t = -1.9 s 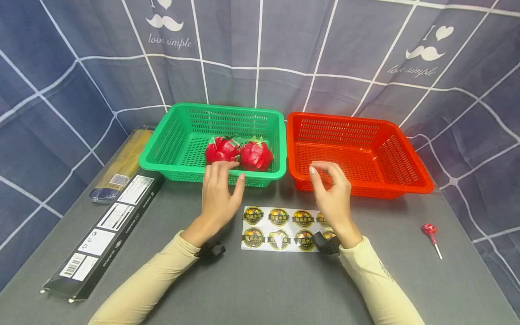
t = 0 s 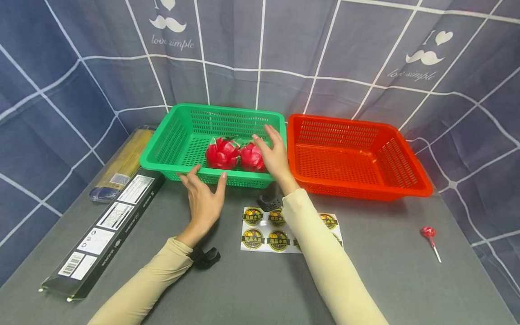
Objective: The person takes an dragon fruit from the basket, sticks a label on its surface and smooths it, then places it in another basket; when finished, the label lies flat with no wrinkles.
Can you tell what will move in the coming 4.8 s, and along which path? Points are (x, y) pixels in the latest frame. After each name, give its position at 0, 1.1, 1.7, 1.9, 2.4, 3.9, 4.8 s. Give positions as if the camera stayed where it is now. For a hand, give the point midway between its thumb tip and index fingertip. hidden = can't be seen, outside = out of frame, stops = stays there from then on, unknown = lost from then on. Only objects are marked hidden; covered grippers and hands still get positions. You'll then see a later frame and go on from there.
red dragon fruit with green tips: (253, 157) (253, 157) (252, 152) (251, 153) (252, 151) (256, 151) (270, 159)
right hand: (258, 129) (245, 148) (245, 149) (243, 149) (241, 148) (254, 137) (279, 150)

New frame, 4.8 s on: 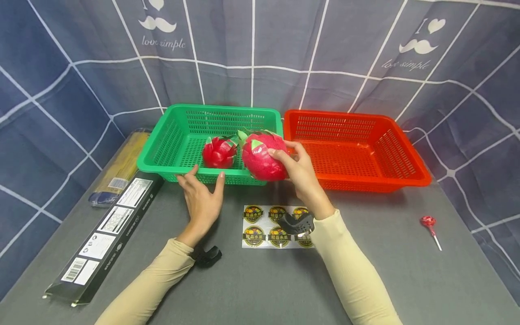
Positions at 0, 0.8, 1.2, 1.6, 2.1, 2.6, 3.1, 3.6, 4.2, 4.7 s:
red dragon fruit with green tips: (265, 156) (277, 233) (284, 265) (284, 269) (283, 272) stops
left hand: (205, 171) (206, 172) (206, 171) (205, 171) (206, 172) (207, 172) (222, 180) (252, 213) (252, 220) (253, 220)
right hand: (275, 147) (286, 234) (293, 266) (294, 272) (289, 277) (296, 275) (303, 267) (313, 256) (288, 206) (269, 199)

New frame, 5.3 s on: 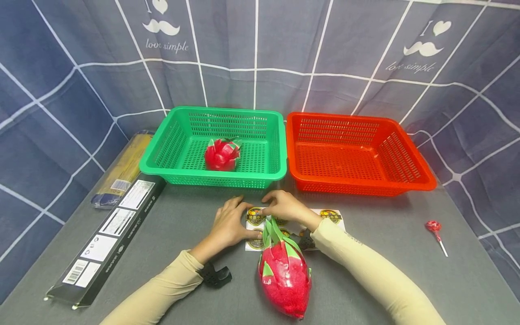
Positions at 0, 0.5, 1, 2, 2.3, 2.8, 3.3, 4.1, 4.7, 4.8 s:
round gold and black sticker label: (255, 216) (255, 216) (256, 215) (256, 213) (257, 209) (262, 204) (279, 216) (298, 258) stops
right hand: (260, 210) (259, 210) (256, 213) (259, 212) (260, 208) (265, 203) (282, 216) (302, 254) (302, 260) (302, 260)

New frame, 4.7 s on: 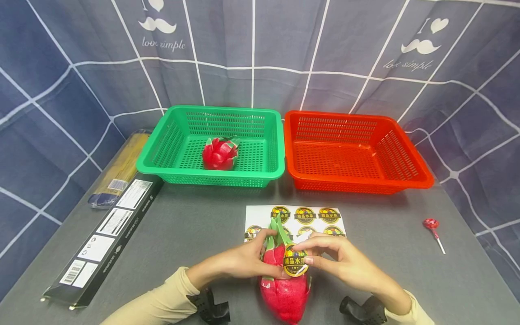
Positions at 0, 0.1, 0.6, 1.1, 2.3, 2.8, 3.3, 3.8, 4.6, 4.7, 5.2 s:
red dragon fruit with green tips: (284, 282) (286, 282) (280, 253) (273, 235) (273, 237) (279, 236) stops
round gold and black sticker label: (296, 261) (296, 261) (302, 246) (288, 247) (286, 244) (292, 243) stops
left hand: (279, 256) (279, 255) (274, 230) (264, 215) (265, 216) (266, 217) stops
right hand: (301, 259) (300, 259) (307, 247) (298, 242) (289, 236) (293, 225) (290, 229) (294, 226) (291, 229) (289, 231) (285, 237)

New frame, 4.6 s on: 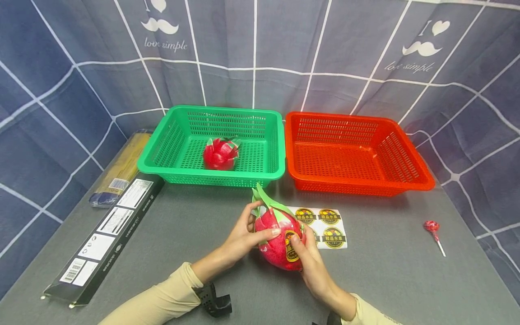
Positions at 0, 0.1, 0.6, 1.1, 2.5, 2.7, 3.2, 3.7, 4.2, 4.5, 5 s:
red dragon fruit with green tips: (279, 237) (279, 237) (280, 238) (280, 241) (280, 245) (280, 247) (287, 253) (312, 255) (344, 230) (356, 211) (350, 169)
round gold and black sticker label: (292, 246) (293, 246) (291, 248) (292, 252) (286, 260) (286, 261) (293, 269) (322, 275) (352, 250) (361, 230) (351, 181)
left hand: (268, 219) (268, 219) (268, 220) (270, 223) (272, 224) (273, 225) (278, 231) (278, 232) (280, 211) (295, 189) (303, 170)
right hand: (291, 230) (289, 232) (285, 237) (285, 240) (283, 234) (283, 234) (289, 242) (316, 246) (352, 222) (367, 203) (358, 158)

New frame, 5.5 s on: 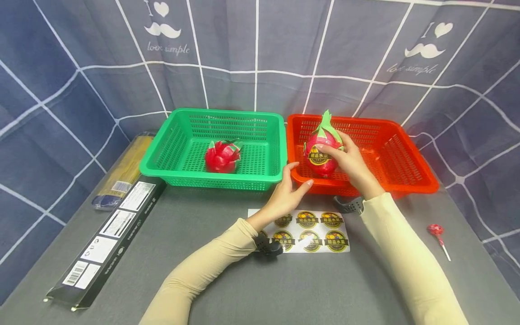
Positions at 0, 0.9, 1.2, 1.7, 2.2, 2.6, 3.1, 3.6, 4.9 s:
red dragon fruit with green tips: (323, 152) (312, 162) stops
round gold and black sticker label: (318, 154) (305, 166) stops
left hand: (304, 173) (304, 173) (305, 173) (304, 173) (302, 177) (280, 188) (204, 176) (176, 170) (180, 171)
right hand: (325, 136) (305, 156) (309, 148) (322, 141) (317, 144) (307, 160) (277, 180) (241, 183) (215, 134)

